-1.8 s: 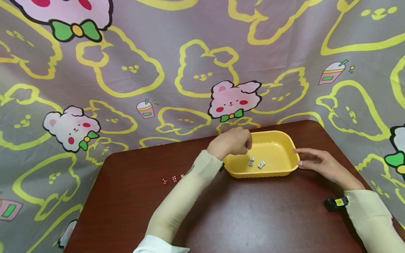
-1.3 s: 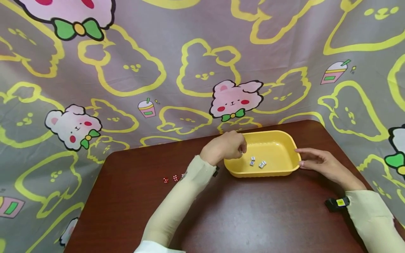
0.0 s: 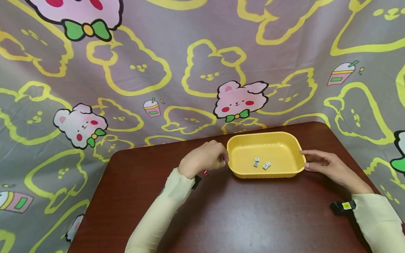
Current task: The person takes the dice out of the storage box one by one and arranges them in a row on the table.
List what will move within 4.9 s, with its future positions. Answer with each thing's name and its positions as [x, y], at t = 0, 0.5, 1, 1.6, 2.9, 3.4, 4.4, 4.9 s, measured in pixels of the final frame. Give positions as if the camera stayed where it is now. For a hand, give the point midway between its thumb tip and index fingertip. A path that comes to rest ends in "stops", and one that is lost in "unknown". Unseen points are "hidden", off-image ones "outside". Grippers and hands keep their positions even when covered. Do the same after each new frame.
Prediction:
white die: [224, 162] [213, 167] [206, 171] [193, 177] [175, 186] [167, 188] stops
left hand: [225, 163] [214, 168] [207, 173] [194, 179] [175, 186] [167, 188] stops

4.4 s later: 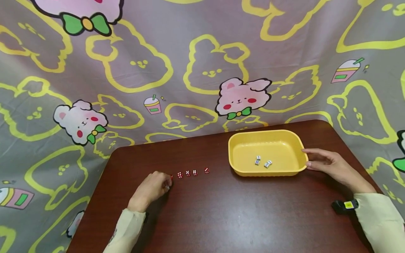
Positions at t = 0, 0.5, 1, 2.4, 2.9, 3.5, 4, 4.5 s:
left hand: [167, 187] [166, 188] [168, 187] [199, 171] [210, 167] [222, 160] [233, 156] [241, 153]

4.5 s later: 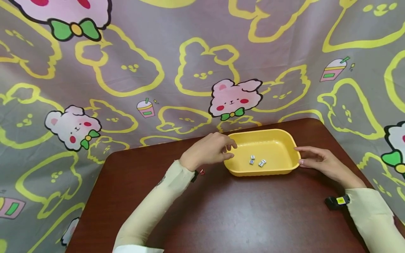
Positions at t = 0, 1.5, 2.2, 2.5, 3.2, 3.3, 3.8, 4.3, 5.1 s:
left hand: [235, 153] [264, 148] [266, 149] [268, 152] [267, 159] [267, 160] [265, 162] [265, 160] [265, 152]

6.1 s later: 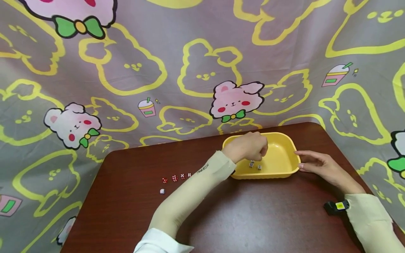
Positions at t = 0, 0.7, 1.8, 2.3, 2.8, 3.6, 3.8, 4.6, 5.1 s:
white die: hidden hidden hidden [221, 160] [211, 165] [191, 174] [186, 177] [175, 183] [173, 186]
left hand: [260, 156] [254, 158] [229, 160] [221, 163] [211, 168] [192, 176] [187, 179] [176, 184] [173, 187]

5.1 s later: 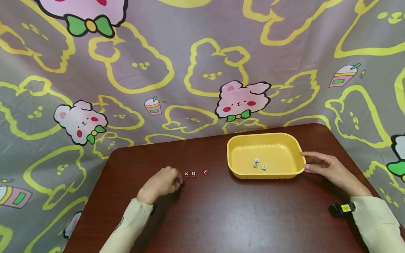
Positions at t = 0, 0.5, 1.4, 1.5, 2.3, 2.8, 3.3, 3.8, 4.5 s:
left hand: [178, 185] [179, 187] [179, 188] [179, 188] [189, 180] [200, 172] [212, 165] [222, 161] [236, 155]

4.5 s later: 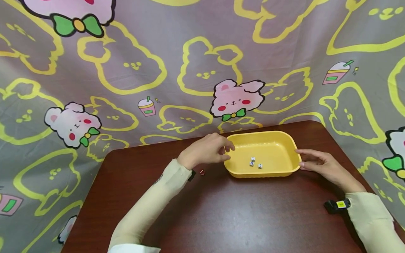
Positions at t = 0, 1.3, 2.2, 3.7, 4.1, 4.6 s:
left hand: [232, 155] [256, 151] [264, 149] [255, 155] stops

